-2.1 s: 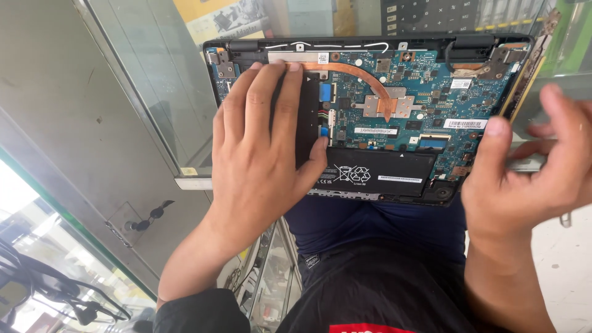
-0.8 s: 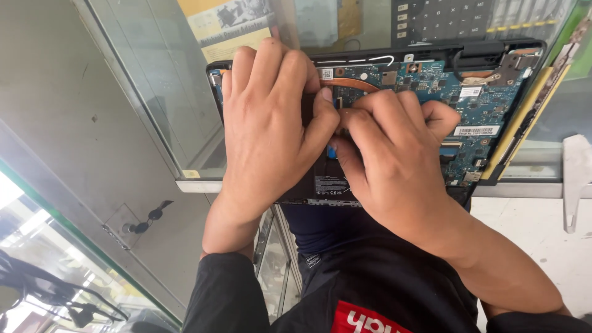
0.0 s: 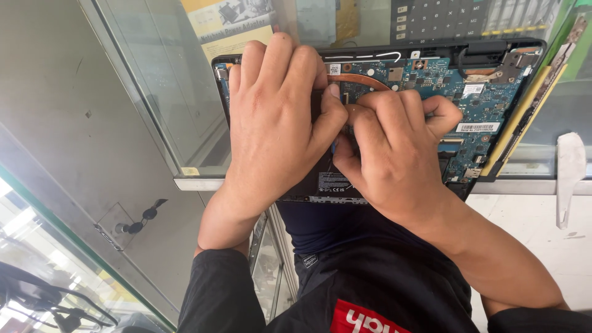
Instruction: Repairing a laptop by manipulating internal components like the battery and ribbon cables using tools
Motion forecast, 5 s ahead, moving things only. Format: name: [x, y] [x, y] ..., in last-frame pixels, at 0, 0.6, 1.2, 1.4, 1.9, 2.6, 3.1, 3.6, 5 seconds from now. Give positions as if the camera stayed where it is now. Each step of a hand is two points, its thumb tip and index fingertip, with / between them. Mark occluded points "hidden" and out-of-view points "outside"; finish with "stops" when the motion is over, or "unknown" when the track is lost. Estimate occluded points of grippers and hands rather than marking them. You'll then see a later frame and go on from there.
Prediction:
left hand: [327, 90]/[309, 92] [330, 91]/[309, 88] [325, 84]/[307, 83] [318, 82]/[306, 82] [316, 84]/[303, 85] [320, 83]/[302, 88] [318, 86]/[304, 83] [322, 83]/[305, 84] [312, 77]/[305, 73]
right hand: [349, 124]/[355, 127] [400, 135]/[406, 108] [344, 193]/[372, 150] [346, 198]/[375, 152] [341, 202]/[375, 154] [343, 124]/[347, 125] [335, 124]/[351, 124] [386, 145]/[383, 137] [373, 88]/[368, 97]

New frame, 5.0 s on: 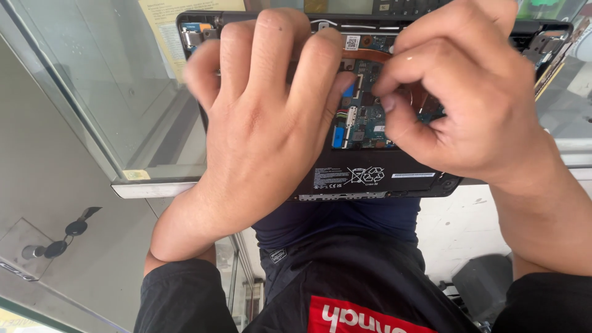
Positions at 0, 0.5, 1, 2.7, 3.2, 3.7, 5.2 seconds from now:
left hand: [345, 59]/[322, 54] [335, 57]/[319, 61] [333, 55]/[316, 73] [346, 34]/[306, 59] [334, 9]/[301, 50] unknown
right hand: [392, 75]/[385, 86] [376, 116]/[379, 104] [374, 121]/[373, 115] [424, 185]/[466, 149] [419, 165]/[452, 151] [434, 144]/[450, 148] [414, 199]/[433, 164]

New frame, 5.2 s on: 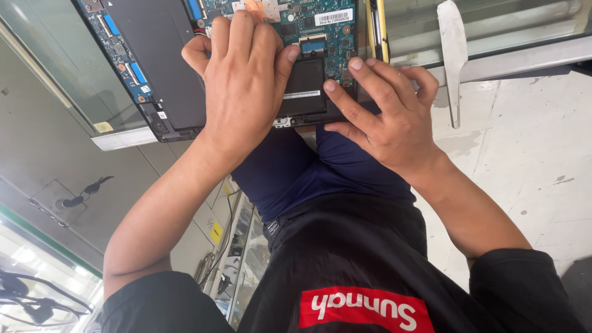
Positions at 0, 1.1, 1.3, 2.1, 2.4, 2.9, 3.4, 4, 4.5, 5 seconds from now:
black L-shaped laptop battery: [179, 69] [179, 69] [179, 69] [179, 69] [172, 88] [175, 83] [175, 83] [174, 82] [178, 76] [184, 72]
left hand: [292, 40]/[266, 55] [183, 132]/[135, 105] [199, 131]/[156, 108] [169, 125]/[144, 111] [159, 117]/[139, 104] [207, 120]/[102, 115] [205, 121]/[118, 103] [186, 121]/[115, 96] [164, 102]/[146, 98] [161, 85]/[147, 68]
right hand: [321, 125]/[327, 83] [325, 110]/[324, 80] [326, 104]/[324, 71] [344, 107]/[318, 62] [341, 103]/[321, 62] [295, 111]/[321, 55] [289, 110]/[319, 53] [274, 125]/[318, 62] [288, 132]/[325, 50] [246, 62]/[243, 28]

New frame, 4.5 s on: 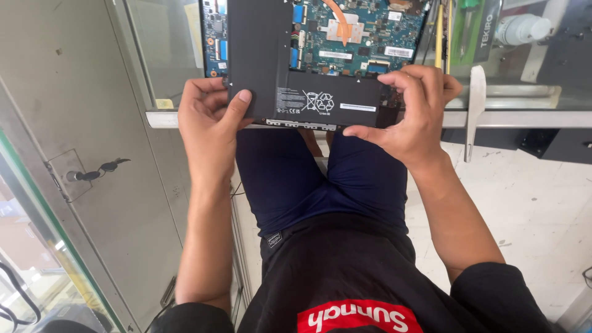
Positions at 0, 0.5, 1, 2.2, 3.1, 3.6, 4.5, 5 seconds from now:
left hand: [246, 91]/[226, 86] [248, 76]/[238, 61] [254, 58]/[236, 45] [249, 50]/[218, 16] [224, 28]/[205, 12] [169, 15]/[163, 21] [232, 66]/[190, 25] [251, 103]/[200, 29]
right hand: [344, 138]/[386, 80] [332, 72]/[335, 48] [295, 49]/[297, 37] [316, 36]/[298, 38] [401, 72]/[401, 67] [418, 98]/[422, 96] [431, 130]/[423, 122] [412, 125]/[411, 115]

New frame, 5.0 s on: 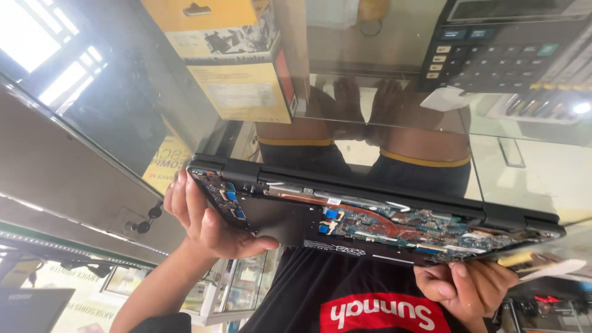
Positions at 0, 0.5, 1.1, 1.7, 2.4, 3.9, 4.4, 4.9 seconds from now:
open black laptop: [352, 222] [352, 222] [352, 222] [349, 218] [317, 239] [331, 209] stops
black L-shaped laptop battery: [291, 227] [291, 227] [291, 227] [295, 228] [280, 247] [292, 219] stops
yellow utility knife: [520, 260] [520, 260] [520, 260] [520, 260] outside [427, 178] stops
left hand: [272, 248]/[206, 215] [266, 247]/[208, 211] [271, 240]/[230, 201] [261, 236]/[236, 198] [316, 284]/[311, 254] [332, 271]/[332, 232] [333, 271]/[332, 233] [330, 264]/[330, 236]
right hand: [452, 293]/[459, 269] [448, 285]/[454, 264] [451, 286]/[455, 264] [452, 276]/[454, 264] outside [381, 188]/[432, 203] [381, 190]/[425, 204] [378, 192]/[427, 209]

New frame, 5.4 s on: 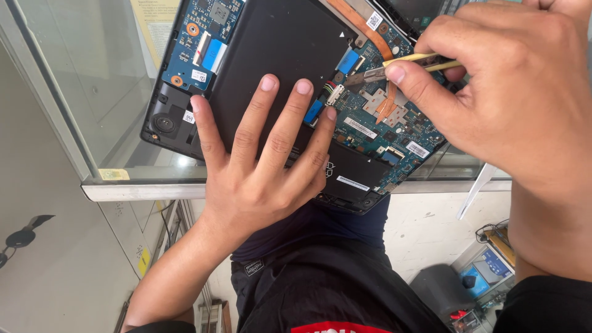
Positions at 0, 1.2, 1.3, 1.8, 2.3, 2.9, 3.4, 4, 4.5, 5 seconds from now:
open black laptop: [320, 100] [320, 100] [320, 100] [320, 100] [320, 100] [353, 105] [361, 99] [358, 97] [347, 102] [347, 106]
black L-shaped laptop battery: [274, 104] [274, 104] [274, 104] [274, 104] [274, 104] [300, 92] [313, 77] [299, 99] [285, 100] [289, 99]
yellow utility knife: [412, 65] [412, 72] [413, 72] [412, 72] [523, 81] [416, 184] [377, 192] [369, 182] [352, 158] [352, 155]
left hand: [321, 151]/[333, 110] [317, 142]/[332, 108] [316, 144]/[332, 108] [319, 142]/[330, 109] [313, 126]/[318, 119] [351, 94]/[345, 87] [340, 86]/[343, 80] [278, 58]/outside [256, 82]/[213, 8] [256, 83]/[214, 9]
right hand: [387, 60]/[428, 68] [389, 64]/[429, 79] [390, 63]/[429, 78] [394, 65]/[434, 72] [518, 80]/[511, 79] [414, 191]/[434, 156] [391, 216]/[396, 164] [386, 178]/[378, 146] [360, 158]/[364, 121] [360, 159]/[364, 119]

